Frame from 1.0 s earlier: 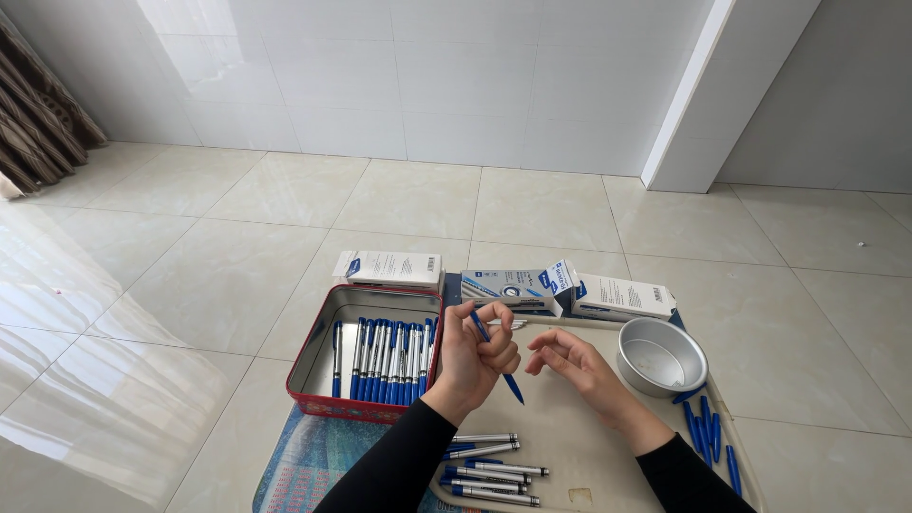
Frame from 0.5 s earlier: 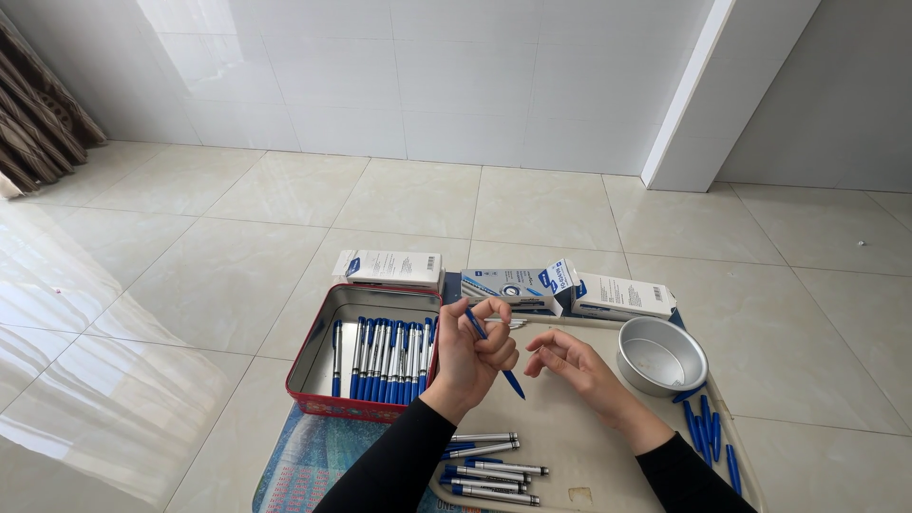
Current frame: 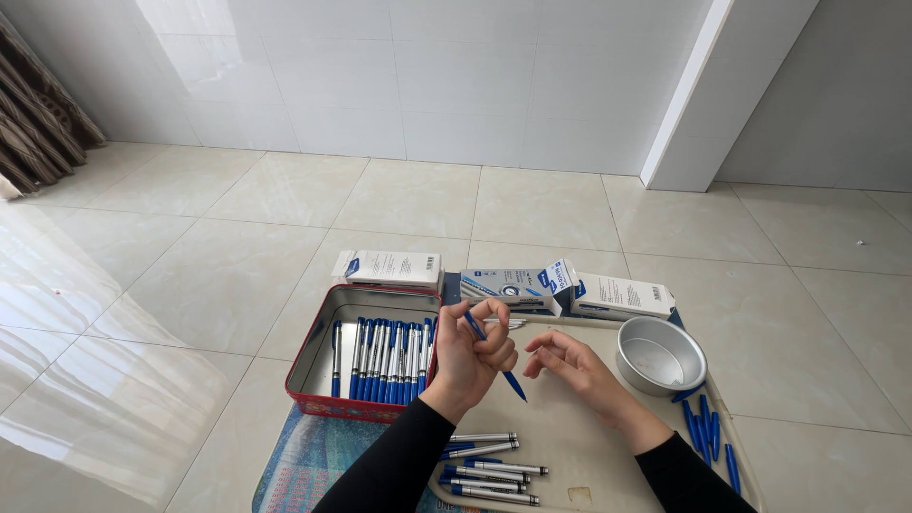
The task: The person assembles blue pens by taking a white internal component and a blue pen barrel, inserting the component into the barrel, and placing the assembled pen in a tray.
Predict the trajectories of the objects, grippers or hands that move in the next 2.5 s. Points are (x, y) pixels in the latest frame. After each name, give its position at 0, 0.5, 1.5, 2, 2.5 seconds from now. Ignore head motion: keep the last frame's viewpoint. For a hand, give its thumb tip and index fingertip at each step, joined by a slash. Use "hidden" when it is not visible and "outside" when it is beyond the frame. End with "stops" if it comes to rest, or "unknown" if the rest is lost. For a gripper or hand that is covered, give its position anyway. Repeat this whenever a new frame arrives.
blue and silver pen: (494, 353) (489, 346) (399, 357) (366, 360) (366, 360)
left hand: (471, 302)/(505, 323) (453, 288)/(509, 315) (389, 339)/(375, 335) (483, 339)/(478, 328) (476, 348)/(480, 343)
right hand: (538, 351)/(526, 354) (538, 350)/(527, 355) (580, 330)/(576, 320) (673, 373)/(663, 370) (627, 362)/(626, 362)

